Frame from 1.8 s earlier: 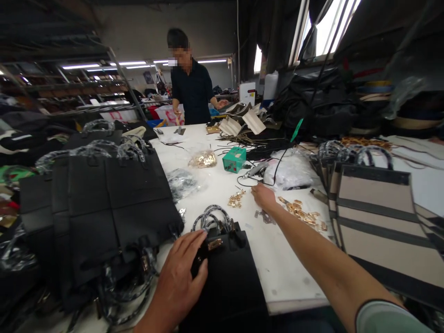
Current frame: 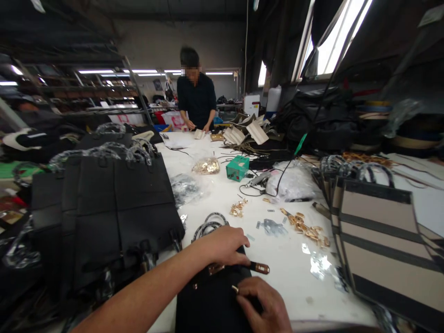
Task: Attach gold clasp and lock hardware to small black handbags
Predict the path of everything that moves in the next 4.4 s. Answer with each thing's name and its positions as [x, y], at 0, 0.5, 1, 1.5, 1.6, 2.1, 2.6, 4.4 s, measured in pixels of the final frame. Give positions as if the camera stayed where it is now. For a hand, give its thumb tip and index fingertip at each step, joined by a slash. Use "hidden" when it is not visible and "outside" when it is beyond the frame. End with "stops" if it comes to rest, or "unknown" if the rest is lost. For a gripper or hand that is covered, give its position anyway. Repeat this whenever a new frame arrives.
small black handbag with wrapped handles: [212, 294] [218, 318] [219, 299] [220, 307] [219, 309] [222, 314] [221, 319] [214, 329]
small gold clasp: [235, 289] [245, 269] [246, 262] [244, 269] [243, 274] [247, 274] [247, 269] hidden
left hand: [249, 265]/[248, 252] [238, 256]/[248, 249] [231, 253]/[226, 243] [230, 270]/[224, 254] [229, 277]/[223, 265] [228, 279]/[218, 274] [231, 275]/[227, 273] [237, 295]/[234, 275]
right hand: [243, 294]/[241, 295] [247, 273]/[247, 271] [247, 267]/[247, 265] [249, 274]/[247, 273] [250, 279]/[248, 278] [253, 284]/[251, 282] [253, 279]/[250, 274] [248, 274]/[251, 263]

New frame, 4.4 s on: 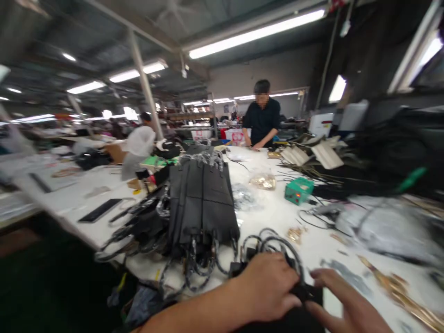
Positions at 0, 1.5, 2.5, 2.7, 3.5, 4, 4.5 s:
small black handbag with wrapped handles: [288, 319] [277, 317] [277, 317] [277, 317] [277, 317] [277, 317] [266, 320]
small gold clasp: hidden [281, 266] [275, 281] [278, 283] [283, 287] [279, 289] [273, 301]
left hand: [303, 314]/[299, 294] [282, 276]/[284, 261] [278, 290]/[279, 281] [279, 290]/[281, 281] [278, 292]/[281, 281] [277, 295]/[275, 284] [253, 284]/[246, 260]
right hand: [315, 303]/[318, 294] [284, 274]/[282, 267] [281, 290]/[287, 294] [285, 295]/[285, 300] [290, 294]/[286, 291] [280, 300]/[278, 294] [280, 304]/[280, 307]

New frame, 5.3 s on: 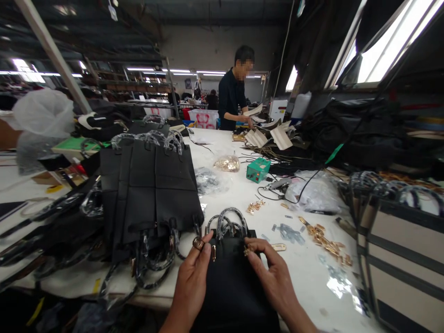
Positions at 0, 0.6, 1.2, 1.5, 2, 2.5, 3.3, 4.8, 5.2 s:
small black handbag with wrapped handles: [230, 283] [240, 292] [234, 277] [230, 276] [225, 280] [227, 278] [232, 282] hidden hidden
left hand: [210, 245]/[212, 233] [227, 249]/[230, 245] [220, 241]/[239, 247] [221, 241]/[238, 246] [223, 243]/[236, 245] stops
right hand: [251, 255]/[248, 253] [259, 257]/[253, 251] [251, 253]/[244, 247] [249, 251]/[242, 246] [246, 254]/[240, 252] [248, 253]/[243, 254] [248, 252]/[242, 252] [245, 258]/[246, 256] [238, 258]/[244, 253]

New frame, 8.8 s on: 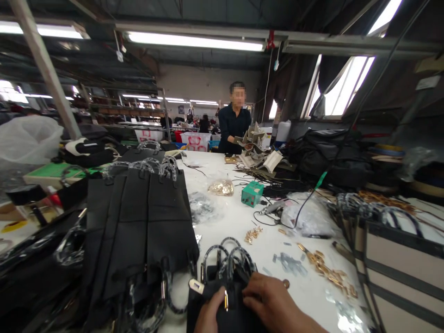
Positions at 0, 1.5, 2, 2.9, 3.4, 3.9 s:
small black handbag with wrapped handles: [234, 313] hidden hidden outside [249, 245] [252, 244]
small gold clasp: hidden outside outside [361, 325] hidden hidden
right hand: [248, 297]/[246, 302] outside unknown

